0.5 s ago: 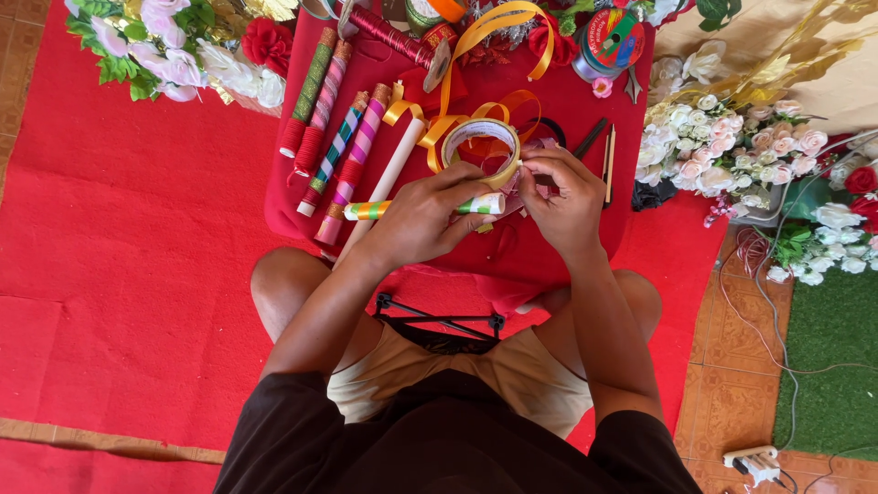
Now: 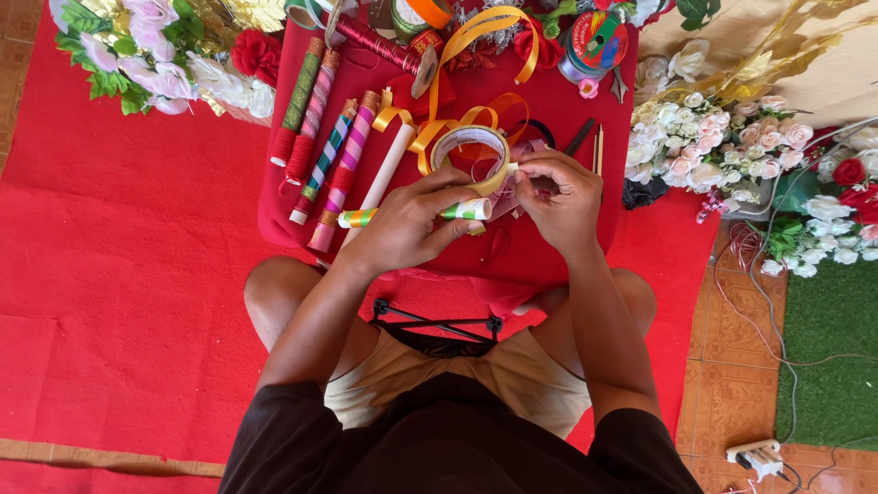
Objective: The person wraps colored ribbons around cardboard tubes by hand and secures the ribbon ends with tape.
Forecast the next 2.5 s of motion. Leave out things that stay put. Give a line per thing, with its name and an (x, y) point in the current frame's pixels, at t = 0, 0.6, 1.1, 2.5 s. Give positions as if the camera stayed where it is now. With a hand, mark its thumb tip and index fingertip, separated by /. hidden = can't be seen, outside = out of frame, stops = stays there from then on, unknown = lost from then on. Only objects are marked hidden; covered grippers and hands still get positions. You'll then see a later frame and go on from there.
roll of yellowish tape: (471, 159) (476, 177) (488, 198) (492, 169)
white tube with green and orange ribbon: (414, 214) (434, 212) (423, 261) (439, 224)
scissors: (598, 152) (598, 152) (617, 152) (537, 158)
left hand: (476, 221)/(482, 203) (457, 213)/(462, 212) (461, 229)/(476, 228) (465, 207)/(482, 194)
right hand: (521, 170)/(519, 169) (608, 160)/(626, 141) (607, 165)/(611, 158) (514, 189)/(528, 189)

